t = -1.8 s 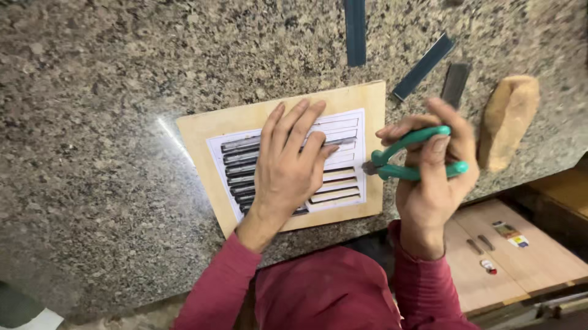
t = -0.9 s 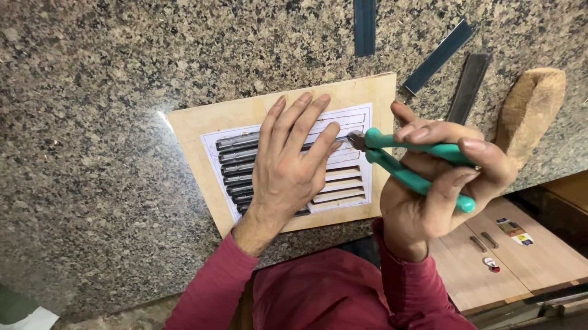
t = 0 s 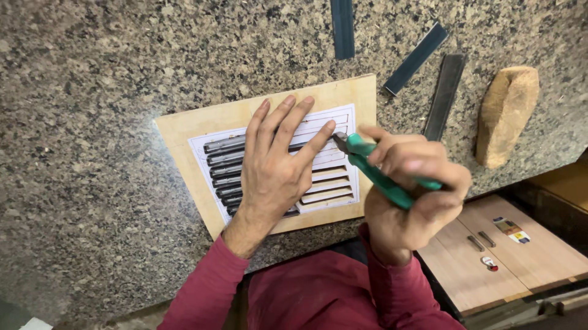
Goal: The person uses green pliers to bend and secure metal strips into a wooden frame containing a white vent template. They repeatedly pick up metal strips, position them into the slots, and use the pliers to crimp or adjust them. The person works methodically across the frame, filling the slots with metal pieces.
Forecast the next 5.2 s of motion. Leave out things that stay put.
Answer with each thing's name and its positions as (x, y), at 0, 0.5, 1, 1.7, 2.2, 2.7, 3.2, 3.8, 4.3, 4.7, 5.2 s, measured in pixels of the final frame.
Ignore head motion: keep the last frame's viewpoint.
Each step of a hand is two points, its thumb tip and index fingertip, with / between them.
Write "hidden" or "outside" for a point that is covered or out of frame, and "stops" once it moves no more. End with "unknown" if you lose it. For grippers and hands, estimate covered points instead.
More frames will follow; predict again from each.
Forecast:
green-handled pliers: (380, 165) (404, 164) (388, 167) (375, 174) (436, 166) (417, 154) stops
wooden board with white vent template: (276, 159) (276, 159) (276, 159) (276, 159) (276, 159) (276, 159) (276, 159) (290, 167) (293, 167) (287, 171) (287, 171)
dark blue metal strip: (323, 142) (326, 145) (320, 148) (319, 140) (322, 142) (320, 156) (324, 150) (330, 156) (329, 148) stops
left hand: (310, 147)/(332, 121) (311, 150)/(332, 126) (310, 149)/(332, 124) (308, 149)/(332, 123) (315, 146)/(326, 125) (317, 157)/(318, 138) (316, 153)/(321, 139) (311, 158)/(317, 147) (305, 158)/(302, 142) (305, 154)/(305, 144) (306, 153)/(306, 142)
right hand: (455, 207)/(422, 163) (478, 181)/(490, 126) (458, 188)/(483, 129) (454, 216)/(418, 177) (543, 188)/(560, 136) (453, 130)/(476, 102) (404, 188)/(421, 173) (396, 189)/(404, 178) (363, 149)/(360, 139) (357, 145)/(353, 141) (355, 143)/(353, 136)

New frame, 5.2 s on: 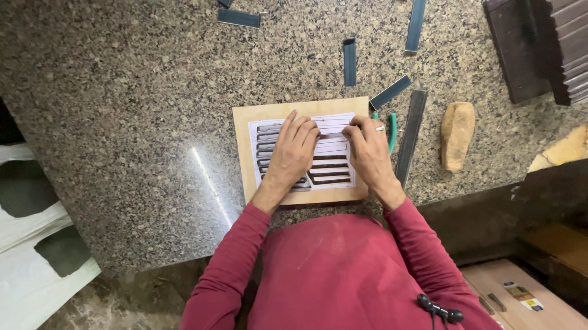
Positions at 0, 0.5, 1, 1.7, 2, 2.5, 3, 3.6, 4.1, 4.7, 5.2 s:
green-handled pliers: (389, 133) (389, 133) (389, 133) (414, 145) (409, 149) (356, 138) (339, 151) (400, 128) (411, 139) (422, 160) (413, 152)
wooden board with white vent template: (302, 152) (302, 152) (302, 152) (310, 158) (312, 160) (311, 164) (314, 156) stops
dark blue metal strip: (330, 135) (328, 137) (329, 136) (331, 143) (331, 143) (331, 143) (328, 142) (358, 127) (345, 138) (262, 93) (258, 82)
left hand: (316, 138)/(316, 130) (314, 137)/(315, 129) (315, 137)/(315, 129) (291, 128)/(286, 116) (299, 131)/(286, 113) (300, 133)/(287, 115) (300, 132)/(287, 112) (304, 135)/(292, 114) (345, 145)/(342, 135) (255, 100)/(245, 91) (286, 117)/(280, 102)
right hand: (349, 138)/(346, 129) (353, 140)/(343, 130) (349, 139)/(340, 129) (405, 159)/(423, 132) (421, 130)/(410, 138) (366, 126)/(384, 94) (336, 142)/(336, 126) (441, 90)/(414, 92) (450, 108)/(432, 78) (430, 123)/(443, 108) (371, 87)/(374, 62)

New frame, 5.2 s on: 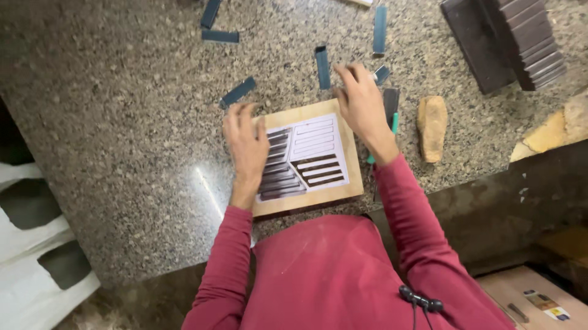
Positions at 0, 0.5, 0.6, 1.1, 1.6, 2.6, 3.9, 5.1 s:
dark blue metal strip: (322, 68) (325, 63) (322, 58) (327, 82) (319, 150) (314, 142) stops
left hand: (262, 121)/(255, 107) (265, 138)/(263, 129) (267, 136)/(265, 126) (273, 132)/(272, 124) (309, 159)/(311, 149) (299, 151)/(310, 138) (291, 148)/(300, 142) (296, 152)/(301, 145)
right hand: (338, 90)/(338, 67) (327, 56)/(321, 36) (324, 49)/(322, 35) (344, 73)/(344, 65) (327, 154)/(327, 141) (345, 146)/(345, 139) (327, 135)/(327, 133) (412, 138)/(445, 118)

